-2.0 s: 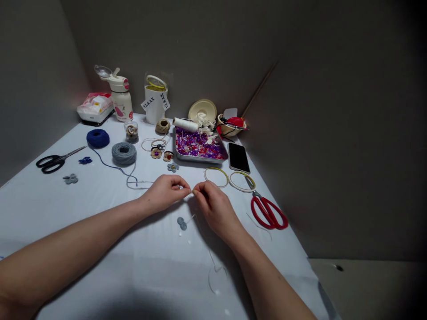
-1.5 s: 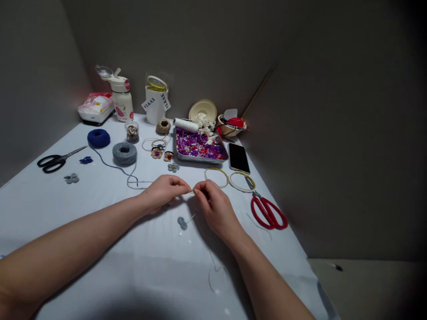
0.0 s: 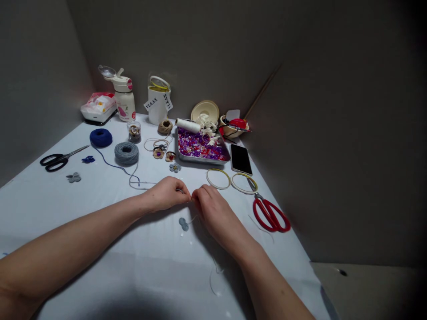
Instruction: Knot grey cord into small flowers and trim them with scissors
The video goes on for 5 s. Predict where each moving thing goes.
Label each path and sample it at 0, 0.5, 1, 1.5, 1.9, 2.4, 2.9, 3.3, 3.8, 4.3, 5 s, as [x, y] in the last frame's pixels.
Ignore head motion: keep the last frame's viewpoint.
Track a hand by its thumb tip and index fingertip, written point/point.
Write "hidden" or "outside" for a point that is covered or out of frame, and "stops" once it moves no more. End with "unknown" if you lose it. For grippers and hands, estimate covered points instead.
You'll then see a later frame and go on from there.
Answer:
thin grey cord: [191, 198] [196, 186] [194, 187] [196, 188] [194, 194] [193, 197] [194, 194] [194, 185] [195, 186] [196, 189] [195, 201]
left hand: [188, 198]/[190, 202] [194, 187]/[191, 190] [194, 186]/[193, 189] [194, 188]/[195, 190] [191, 194]/[193, 196] [189, 195]/[194, 199] [190, 193]/[193, 197] [192, 183]/[192, 186] [195, 185]/[194, 187] [194, 187]/[195, 190] [189, 201]/[194, 205]
right hand: [199, 200]/[192, 203] [201, 186]/[197, 187] [197, 187]/[196, 191] [200, 187]/[199, 192] [199, 195]/[196, 199] [196, 197]/[195, 203] [198, 194]/[195, 198] [197, 187]/[195, 189] [196, 185]/[195, 190] [198, 188]/[197, 193] [199, 203]/[198, 208]

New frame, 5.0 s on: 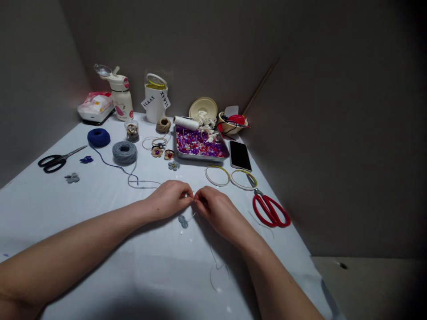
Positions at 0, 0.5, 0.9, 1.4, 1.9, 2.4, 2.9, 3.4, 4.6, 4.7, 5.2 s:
thin grey cord: [193, 198] [193, 182] [195, 183] [196, 187] [194, 196] [193, 198] [193, 182] [195, 184] stops
left hand: [188, 199]/[193, 202] [193, 181]/[192, 184] [194, 182]/[193, 185] [193, 186]/[193, 187] [189, 193]/[194, 197] [188, 196]/[194, 200] [192, 181]/[191, 184] [194, 183]/[193, 186] [194, 187]/[195, 189] [194, 187]/[194, 189] [200, 177]/[198, 179]
right hand: [198, 200]/[197, 205] [195, 184]/[193, 186] [197, 183]/[195, 186] [199, 186]/[198, 190] [198, 196]/[198, 203] [197, 197]/[197, 204] [195, 183]/[193, 186] [195, 182]/[195, 187] [198, 183]/[199, 189] [197, 183]/[198, 189] [199, 181]/[199, 184]

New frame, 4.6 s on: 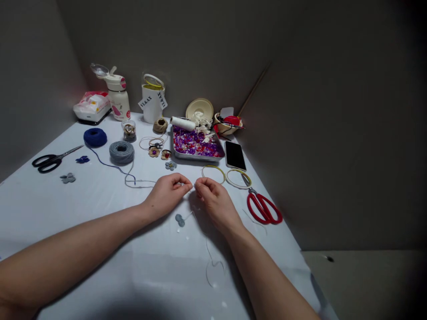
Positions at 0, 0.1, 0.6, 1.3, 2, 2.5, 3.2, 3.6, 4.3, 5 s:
left hand: [191, 185]/[191, 188] [191, 185]/[191, 188] [196, 176]/[195, 178] [194, 185]/[191, 188] [192, 185]/[194, 189] [192, 184]/[193, 188] [188, 185]/[189, 188] [185, 192]/[188, 197] [190, 182]/[189, 185] [190, 184]/[190, 187]
right hand: [195, 182]/[195, 188] [194, 182]/[195, 188] [196, 180]/[196, 183] [195, 180]/[193, 185] [195, 182]/[194, 188] [193, 182]/[194, 188] [193, 184]/[192, 189] [193, 193]/[190, 197] [192, 182]/[191, 186] [193, 183]/[191, 188]

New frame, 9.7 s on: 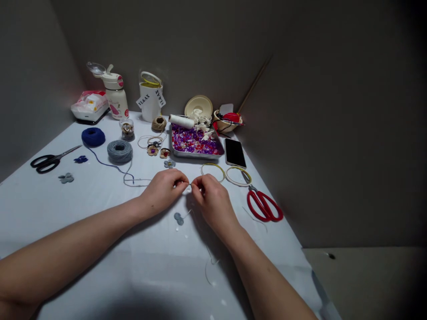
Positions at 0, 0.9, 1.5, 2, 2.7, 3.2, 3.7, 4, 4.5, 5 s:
right hand: [194, 184]/[193, 189] [190, 179]/[189, 180] [192, 179]/[191, 184] [193, 188]/[192, 193] [193, 179]/[190, 181] [189, 178]/[188, 182] [194, 183]/[192, 187] [193, 190]/[191, 195] [195, 178]/[193, 181] [191, 179]/[190, 181]

